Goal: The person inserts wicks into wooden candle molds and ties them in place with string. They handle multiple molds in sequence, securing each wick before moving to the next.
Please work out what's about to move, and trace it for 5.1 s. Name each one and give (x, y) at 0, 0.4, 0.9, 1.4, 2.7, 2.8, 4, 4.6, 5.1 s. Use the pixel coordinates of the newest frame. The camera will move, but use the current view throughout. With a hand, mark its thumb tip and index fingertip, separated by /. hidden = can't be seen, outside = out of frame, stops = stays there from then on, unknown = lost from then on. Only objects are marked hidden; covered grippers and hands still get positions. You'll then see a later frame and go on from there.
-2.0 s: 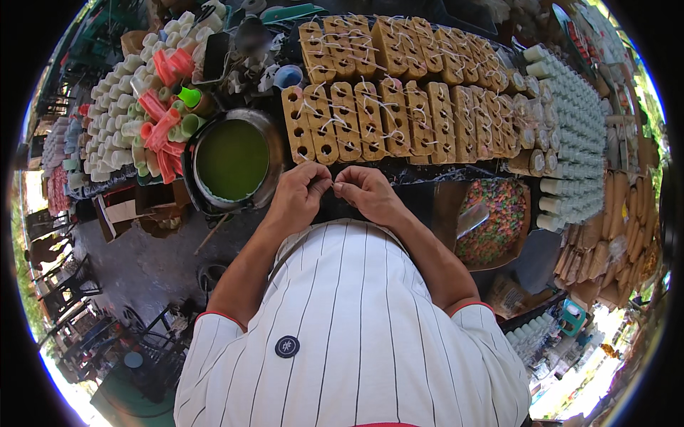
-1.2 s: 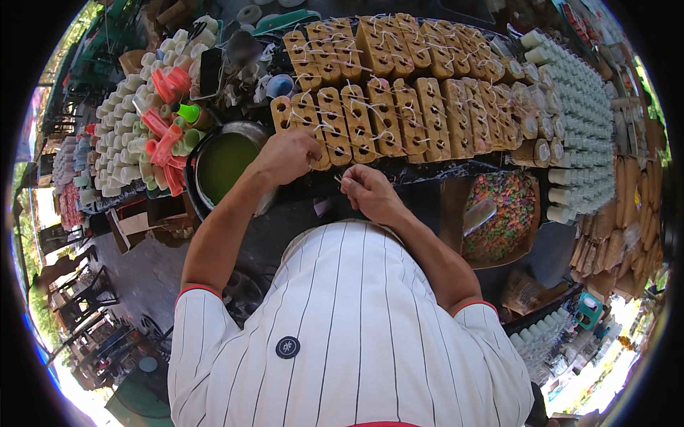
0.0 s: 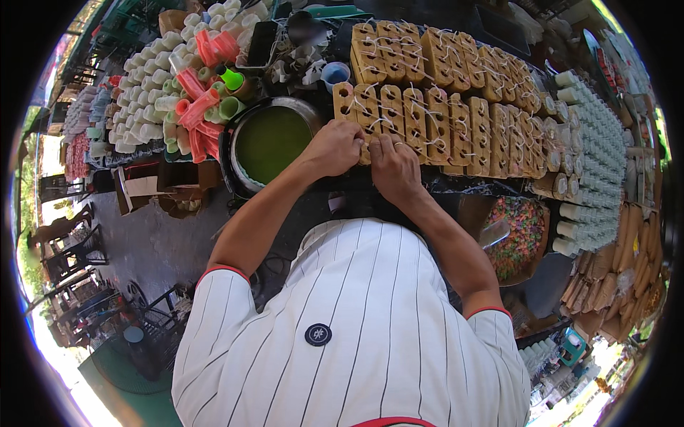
thin wooden stick: hidden hidden hidden hidden hidden hidden (395, 154) (402, 148) (410, 145)
left hand: (359, 140)/(357, 139) (360, 140)/(359, 140) (359, 142)/(358, 140) (361, 143)/(360, 140) (317, 92)/(359, 103) (307, 93)/(358, 102) (383, 167)/(382, 164) (390, 163)/(389, 162) (404, 152)/(404, 137)
right hand: (376, 154)/(374, 144) (375, 153)/(369, 142) (382, 163)/(382, 156) (383, 164)/(381, 159) (374, 166)/(375, 153) (369, 167)/(368, 157) (415, 142)/(408, 138) (417, 136)/(409, 135) (418, 137)/(414, 135)

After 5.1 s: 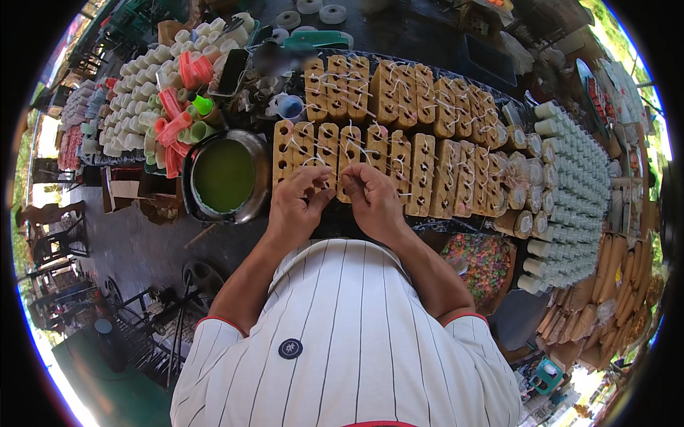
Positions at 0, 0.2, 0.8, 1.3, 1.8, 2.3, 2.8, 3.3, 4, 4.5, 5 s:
thin wooden stick: (336, 186) (325, 183) (295, 177) (300, 150) (305, 154) (293, 137) (292, 137) (290, 136) hidden hidden hidden
left hand: (330, 192)/(331, 177) (324, 190)/(328, 176) (288, 173)/(285, 167) (276, 153)/(280, 144) (287, 135)/(291, 134) (279, 131)/(277, 128) (279, 132)/(279, 131) (282, 131)/(284, 130) (286, 128)/(287, 129) (285, 125)/(287, 126) (268, 125)/(269, 116)
right hand: (344, 178)/(342, 175) (332, 182)/(330, 183) (299, 177)/(300, 178) (300, 163)/(304, 166) (310, 159)/(313, 162) (298, 136)/(304, 138) (295, 137)/(302, 140) (295, 143)/(299, 133) (298, 144)/(297, 131) (298, 148)/(296, 132) (359, 189)/(360, 179)

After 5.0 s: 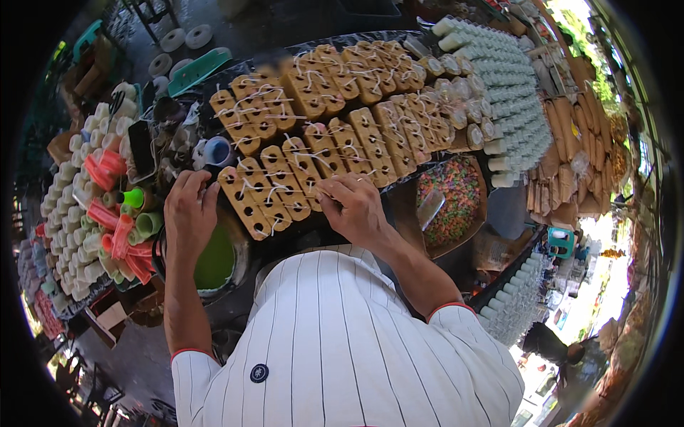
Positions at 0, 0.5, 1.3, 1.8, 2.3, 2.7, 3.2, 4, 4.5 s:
bundle of thin wooden sticks: hidden hidden hidden hidden hidden hidden (461, 101) (456, 153) (407, 192)
left hand: (212, 186)/(207, 177) (345, 187)/(338, 178) (454, 105)/(458, 89) (451, 105)/(451, 89) (447, 110)/(440, 86) (461, 106)/(461, 78) (465, 127)/(472, 110) (455, 126)/(464, 131) (391, 169)/(413, 166)
right hand: (328, 193)/(325, 185) (466, 95)/(463, 90) (437, 101)/(431, 96) (444, 105)/(439, 94) (459, 95)/(455, 93) (461, 95)/(460, 95) (470, 101)/(468, 101) (459, 150)/(451, 147) (433, 183)/(429, 173)

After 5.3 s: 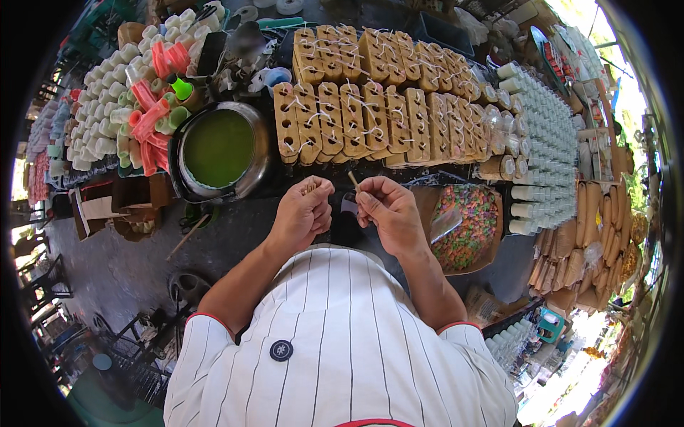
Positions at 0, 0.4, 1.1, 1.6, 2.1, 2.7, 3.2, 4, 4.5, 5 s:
bundle of thin wooden sticks: (310, 189) (316, 205) (335, 187) (331, 171) (313, 206) (324, 202) (323, 193) (303, 170) (303, 161) (308, 151)
thin wooden stick: (353, 179) (343, 203) (366, 184) (359, 164) hidden hidden hidden hidden hidden hidden
left hand: (325, 183)/(330, 184) (337, 205)/(338, 208) (361, 184)/(359, 181) (356, 165)/(358, 166) (313, 185)/(326, 187) (334, 195)/(344, 179) (327, 195)/(330, 166) (327, 165)/(327, 169) (328, 157)/(329, 161) (328, 149)/(331, 156)
right hand: (361, 192)/(358, 190) (351, 199)/(352, 199) (370, 185)/(368, 187) (362, 170)/(360, 172) (376, 199)/(375, 200) (336, 193)/(332, 191) (333, 190)/(329, 187) (336, 168)/(334, 169) (336, 165)/(335, 164) (334, 158)/(330, 164)

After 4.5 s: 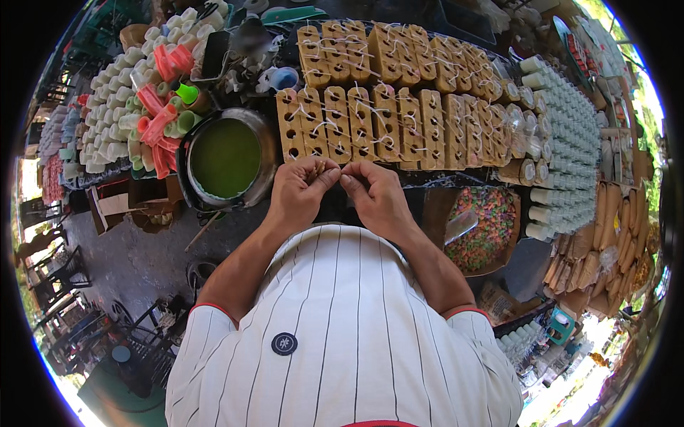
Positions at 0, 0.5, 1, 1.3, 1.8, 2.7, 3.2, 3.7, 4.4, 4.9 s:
bundle of thin wooden sticks: (309, 176) (313, 166) (300, 164) hidden hidden hidden hidden hidden (283, 137) (301, 153)
thin wooden stick: (341, 170) (340, 164) (327, 161) (334, 149) (334, 146) (286, 116) hidden hidden hidden hidden
left hand: (334, 172)/(336, 176) (334, 163)/(338, 170) (319, 162)/(319, 167) (291, 121)/(292, 111) (286, 110)/(288, 105) (282, 116)/(280, 115) (284, 113)/(284, 113) (289, 111)/(290, 108) (298, 145)/(297, 105) (325, 156)/(333, 131)
right hand: (343, 180)/(343, 177) (341, 171)/(338, 176) (332, 161)/(333, 165) (342, 151)/(340, 156) (340, 150)/(338, 155) (293, 124)/(302, 114) (307, 133)/(301, 123) (302, 133)/(299, 123) (295, 139)/(293, 134) (324, 133)/(317, 129)

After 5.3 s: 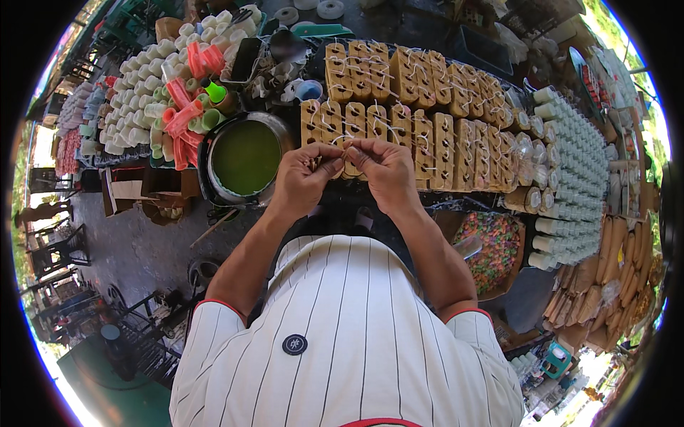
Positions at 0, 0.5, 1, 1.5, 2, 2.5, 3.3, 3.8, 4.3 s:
bundle of thin wooden sticks: (316, 163) (307, 193) (298, 195) (303, 189) hidden hidden hidden hidden hidden
thin wooden stick: (342, 151) (352, 158) (338, 184) (335, 183) (339, 169) (340, 165) (311, 139) (314, 137) hidden
left hand: (340, 161)/(343, 155) (317, 163)/(323, 166) (327, 182)/(330, 181) (329, 183)/(329, 183) (308, 153)/(307, 152) (311, 147)/(309, 145) (306, 138)/(304, 139) stops
right hand: (347, 152)/(344, 146) (368, 151)/(363, 147) (343, 191)/(341, 189) (335, 187)/(335, 189) (344, 172)/(341, 176) (345, 169)/(344, 174) (315, 144)/(319, 145) (322, 152)/(319, 144) (321, 162)/(320, 151)

